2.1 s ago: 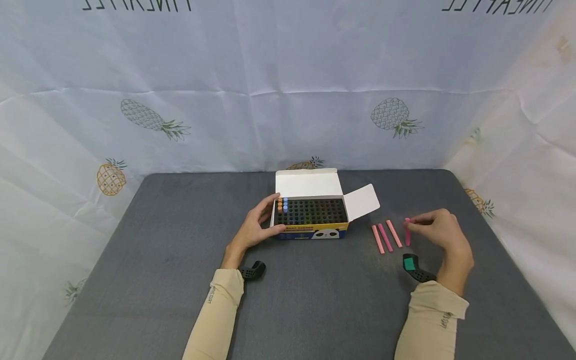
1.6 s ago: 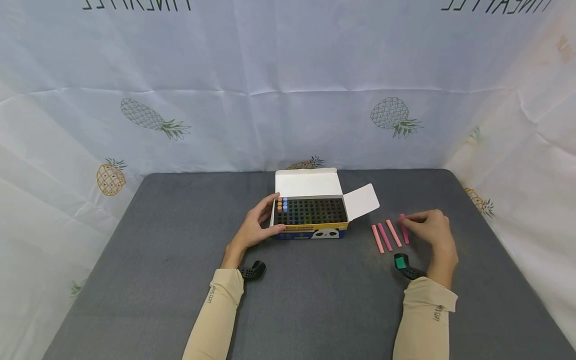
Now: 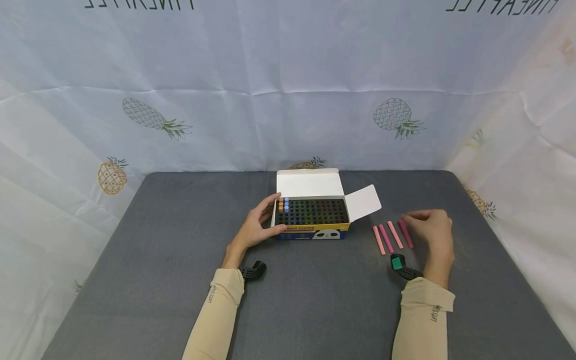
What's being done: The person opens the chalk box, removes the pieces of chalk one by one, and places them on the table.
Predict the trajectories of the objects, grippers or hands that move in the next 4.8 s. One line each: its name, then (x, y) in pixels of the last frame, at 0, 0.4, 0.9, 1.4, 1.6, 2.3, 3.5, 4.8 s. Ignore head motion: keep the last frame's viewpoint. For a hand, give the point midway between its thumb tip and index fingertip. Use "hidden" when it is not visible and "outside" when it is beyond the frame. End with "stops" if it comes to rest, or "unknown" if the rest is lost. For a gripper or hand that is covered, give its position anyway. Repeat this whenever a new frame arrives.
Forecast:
right hand: (409, 219) (406, 195) (395, 185) (369, 185) (357, 185) (339, 187) (307, 197) (285, 212)

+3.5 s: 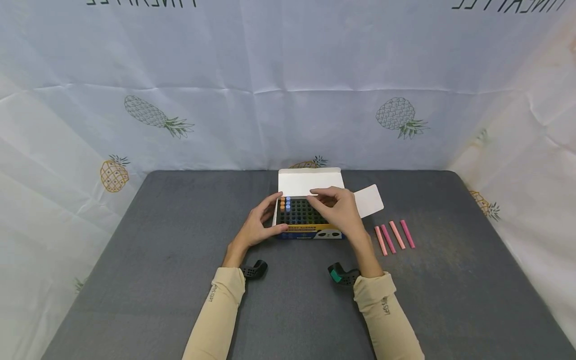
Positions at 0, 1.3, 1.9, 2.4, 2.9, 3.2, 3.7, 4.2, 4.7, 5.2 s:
light blue chalk stick: (288, 209) (288, 208) (288, 204) (289, 203) (295, 198) (298, 199) (299, 204) (313, 199) (329, 194) (339, 192)
right hand: (309, 197) (286, 212) (286, 202) (286, 202) (295, 196) (297, 196) (297, 201) (312, 196) (331, 190) (341, 188)

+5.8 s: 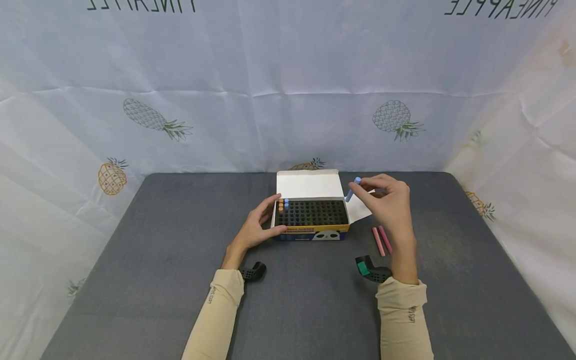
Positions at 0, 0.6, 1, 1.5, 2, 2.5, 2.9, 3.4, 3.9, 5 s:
light blue chalk stick: (353, 189) (364, 189) (368, 187) (376, 188) (384, 189) (403, 190) (414, 194) (423, 212) (425, 234) (415, 232)
right hand: (355, 185) (367, 184) (371, 183) (380, 185) (388, 185) (410, 186) (421, 188) (430, 207) (428, 228) (418, 225)

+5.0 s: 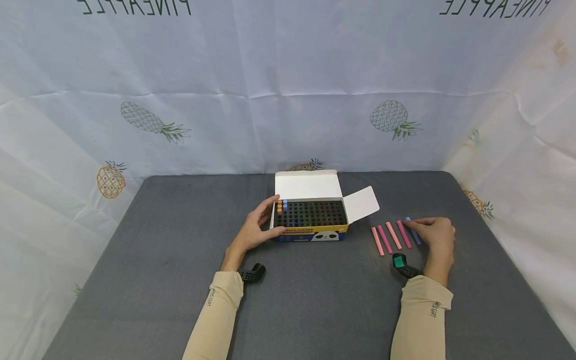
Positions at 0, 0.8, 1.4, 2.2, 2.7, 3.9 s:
right hand: (417, 225) (426, 211) (424, 184) (373, 177) (339, 182) (287, 202)

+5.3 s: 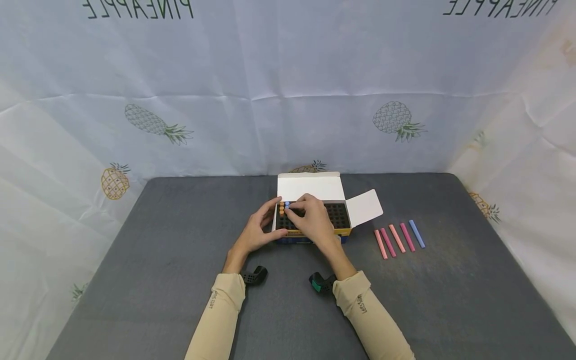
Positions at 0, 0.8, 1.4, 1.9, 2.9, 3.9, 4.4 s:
dark blue chalk stick: (287, 208) (289, 203) (296, 200) (304, 203) (330, 197) (362, 189) (376, 188)
right hand: (286, 210) (286, 202) (295, 196) (303, 200) (331, 194) (366, 184) (382, 183)

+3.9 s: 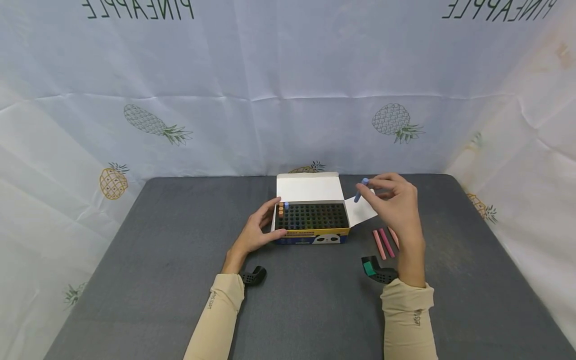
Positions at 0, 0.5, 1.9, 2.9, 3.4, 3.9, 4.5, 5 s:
dark blue chalk stick: (361, 190) (375, 189) (409, 193) (429, 222) (432, 234) (427, 231) stops
right hand: (365, 185) (381, 185) (415, 187) (435, 215) (438, 228) (431, 224) stops

